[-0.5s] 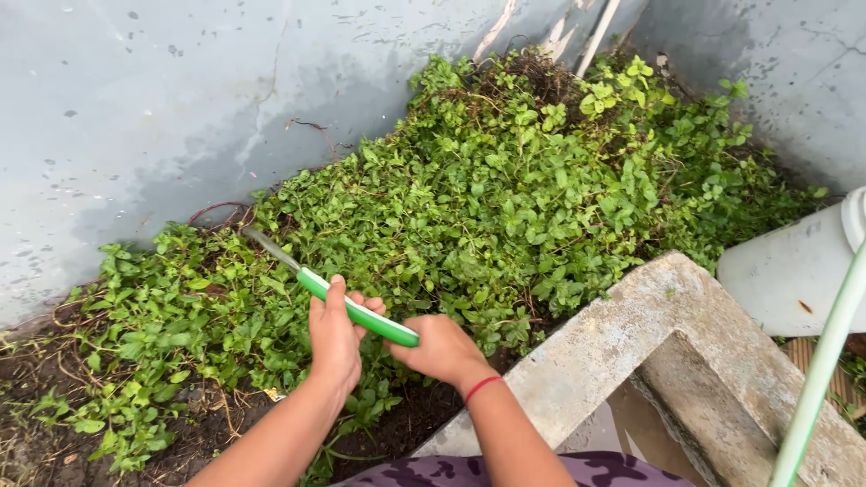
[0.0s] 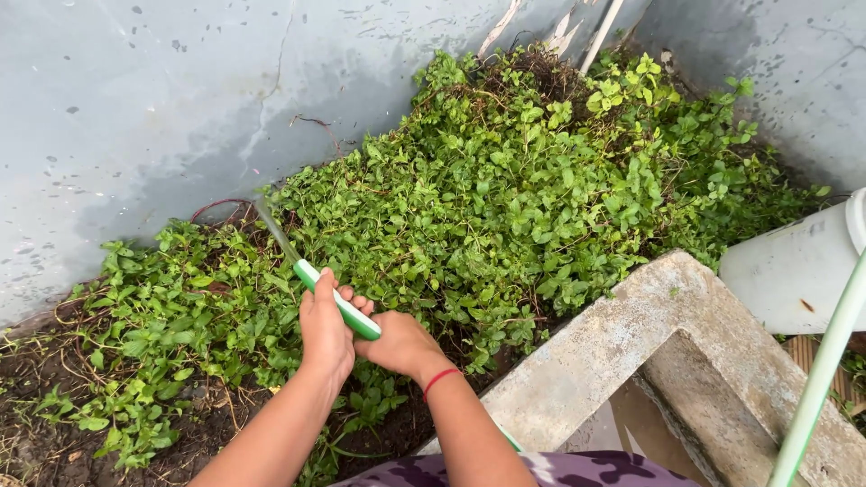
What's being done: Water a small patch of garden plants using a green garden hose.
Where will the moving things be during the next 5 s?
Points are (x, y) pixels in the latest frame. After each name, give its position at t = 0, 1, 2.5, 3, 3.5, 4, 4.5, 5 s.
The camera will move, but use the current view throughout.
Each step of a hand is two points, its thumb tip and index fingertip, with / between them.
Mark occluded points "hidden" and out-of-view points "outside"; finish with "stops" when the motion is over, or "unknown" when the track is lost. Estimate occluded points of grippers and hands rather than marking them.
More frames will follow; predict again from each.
green and white garden hose: (348, 310) (349, 330) (385, 323) (406, 309) (421, 306) (431, 305) (436, 303) (438, 303)
left hand: (327, 272)/(335, 284) (314, 291)/(330, 306) (358, 268)/(369, 288) (378, 245)/(389, 266) (390, 231)/(405, 256) (413, 227)/(426, 255) (425, 223)/(434, 251) (433, 222)/(442, 253)
right hand: (358, 350)/(368, 346) (365, 362)/(368, 356) (390, 345)/(398, 345) (404, 339)/(410, 334) (420, 331)/(429, 338) (424, 328)/(432, 339) stops

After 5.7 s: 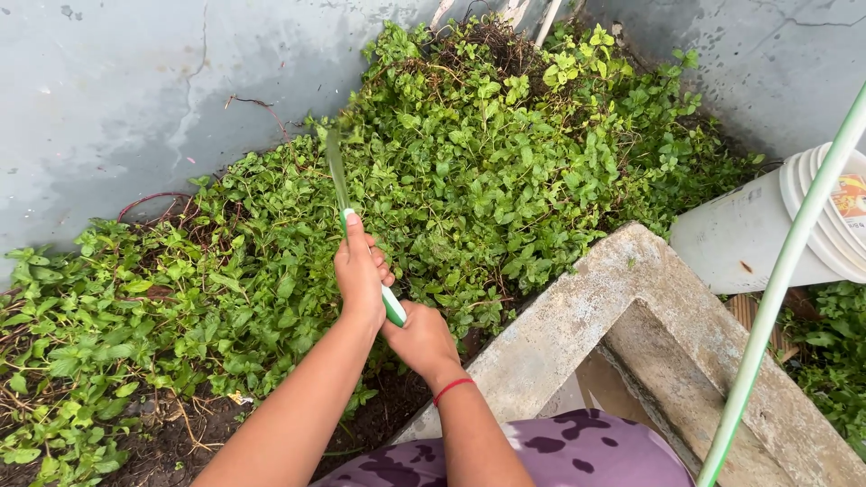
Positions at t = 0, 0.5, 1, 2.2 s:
left hand: (350, 218)/(370, 244) (343, 215)/(361, 243) (364, 206)/(379, 234) (386, 202)/(397, 234)

